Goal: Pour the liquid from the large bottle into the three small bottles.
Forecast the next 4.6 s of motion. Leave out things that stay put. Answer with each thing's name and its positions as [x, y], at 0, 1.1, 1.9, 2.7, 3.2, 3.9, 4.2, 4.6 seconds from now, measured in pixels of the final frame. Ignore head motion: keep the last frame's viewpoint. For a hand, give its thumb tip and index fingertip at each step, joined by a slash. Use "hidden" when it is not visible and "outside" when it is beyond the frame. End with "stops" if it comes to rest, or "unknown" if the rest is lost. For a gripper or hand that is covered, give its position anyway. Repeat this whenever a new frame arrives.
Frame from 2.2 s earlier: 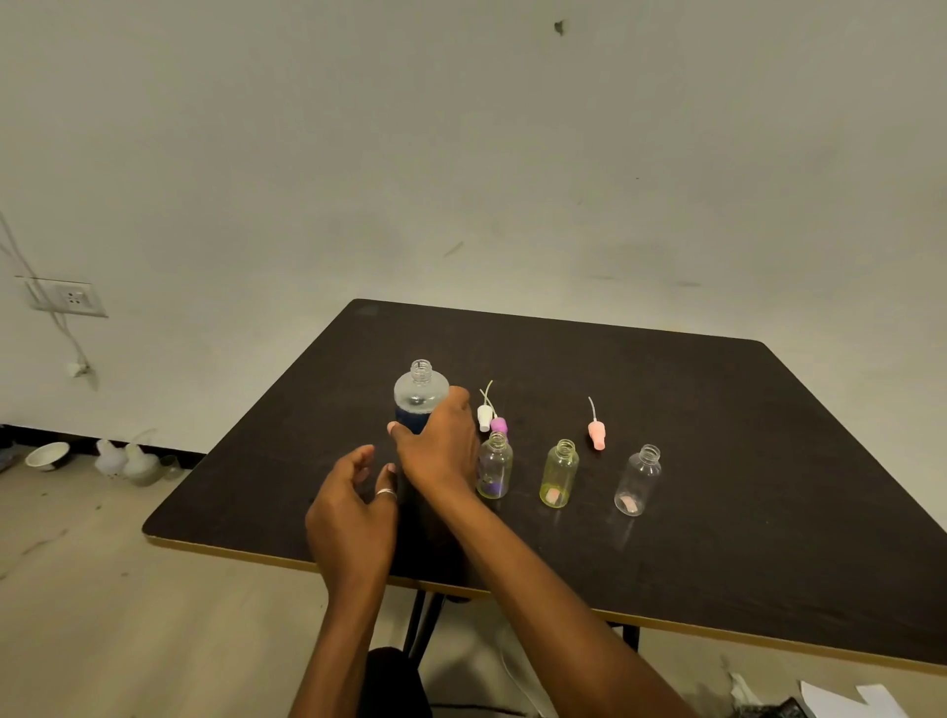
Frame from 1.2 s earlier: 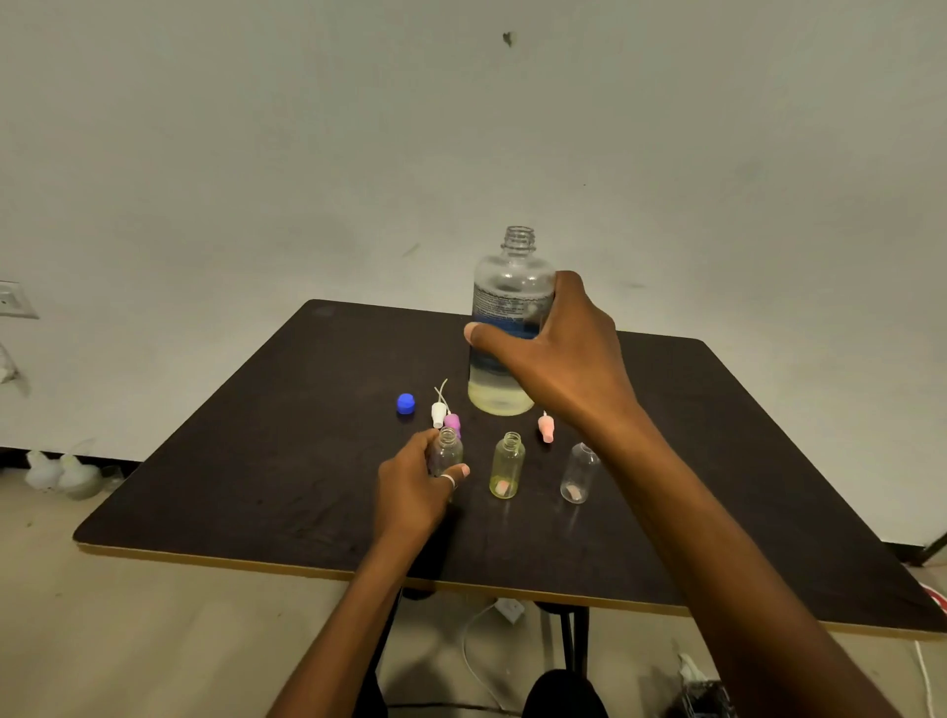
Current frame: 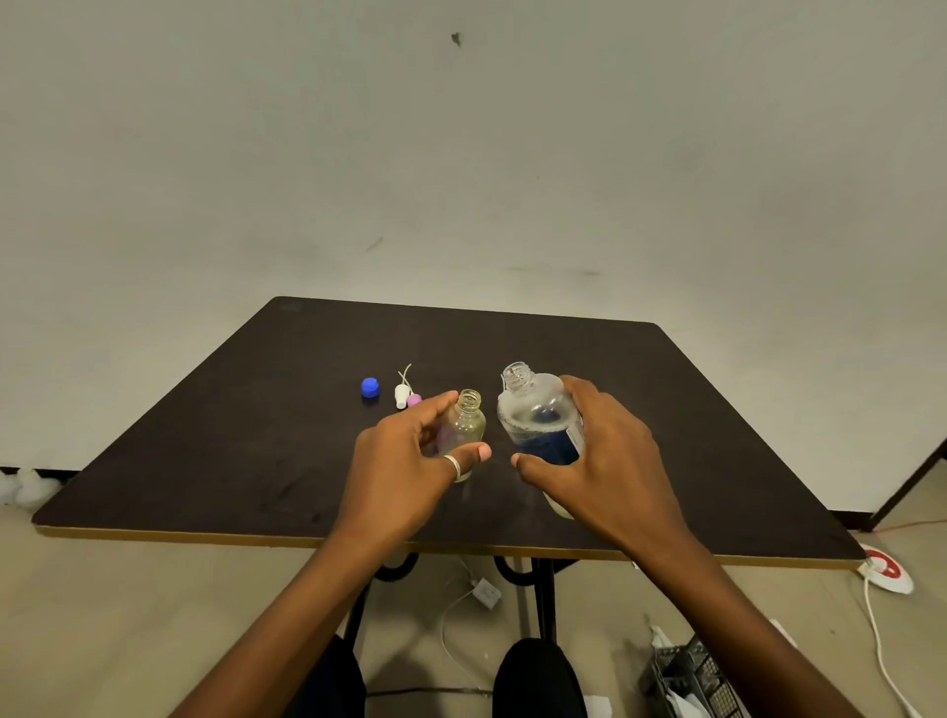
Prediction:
left hand: [485, 448]/[452, 383] [486, 452]/[457, 378] [484, 454]/[456, 381] [486, 458]/[459, 389] [487, 464]/[462, 395] stops
right hand: [514, 457]/[549, 386] [516, 469]/[545, 382] [520, 470]/[547, 379] [527, 473]/[549, 379] [531, 474]/[548, 379] [539, 478]/[549, 383] stops

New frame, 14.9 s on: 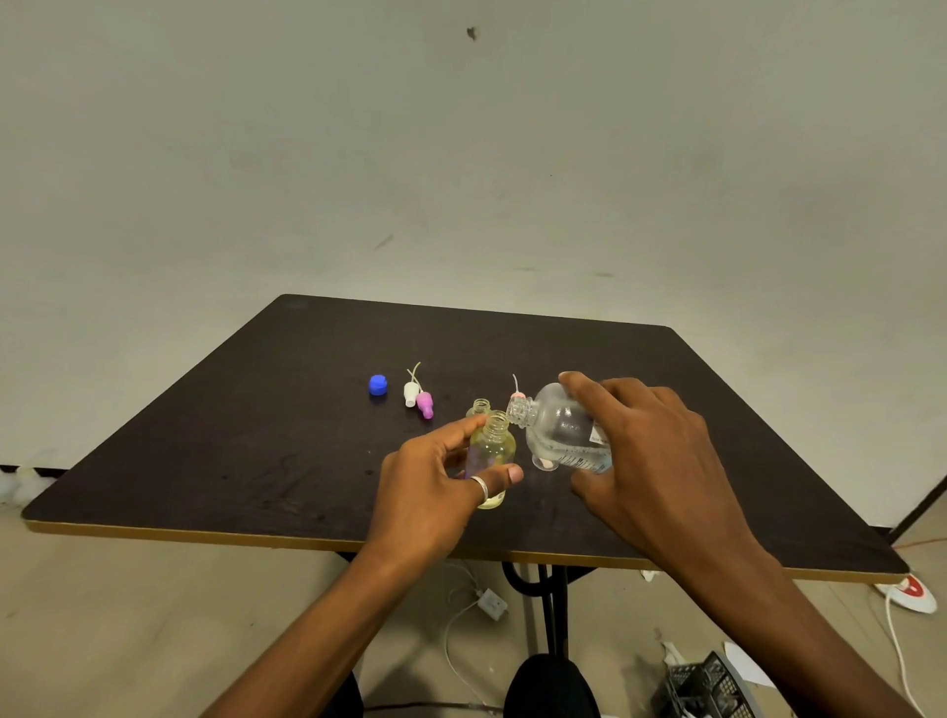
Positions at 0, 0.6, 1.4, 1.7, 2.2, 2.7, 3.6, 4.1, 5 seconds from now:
large clear bottle with blue label: [567, 429] [569, 438] [575, 442] [575, 442] [598, 429] [617, 426] [569, 422] [557, 427] [557, 427]
small clear bottle with purple label: [491, 457] [459, 426] [411, 432] [410, 434] [419, 423] stops
small yellowish clear bottle: [479, 409] [479, 409] [479, 409] [479, 409] [479, 409] [495, 423] [501, 453] [506, 455] [505, 465]
left hand: [517, 471]/[488, 408] [473, 444]/[451, 393] [426, 440]/[397, 401] [435, 444]/[378, 395] [511, 438]/[455, 386] [492, 432]/[472, 413] [484, 458]/[463, 392] [489, 463]/[469, 393] [495, 472]/[476, 402]
right hand: [562, 475]/[569, 373] [542, 471]/[565, 387] [541, 461]/[574, 385] [543, 462]/[575, 386] [567, 443]/[602, 376] [584, 437]/[620, 378] [549, 467]/[575, 369] [547, 473]/[565, 367] [554, 471]/[563, 368]

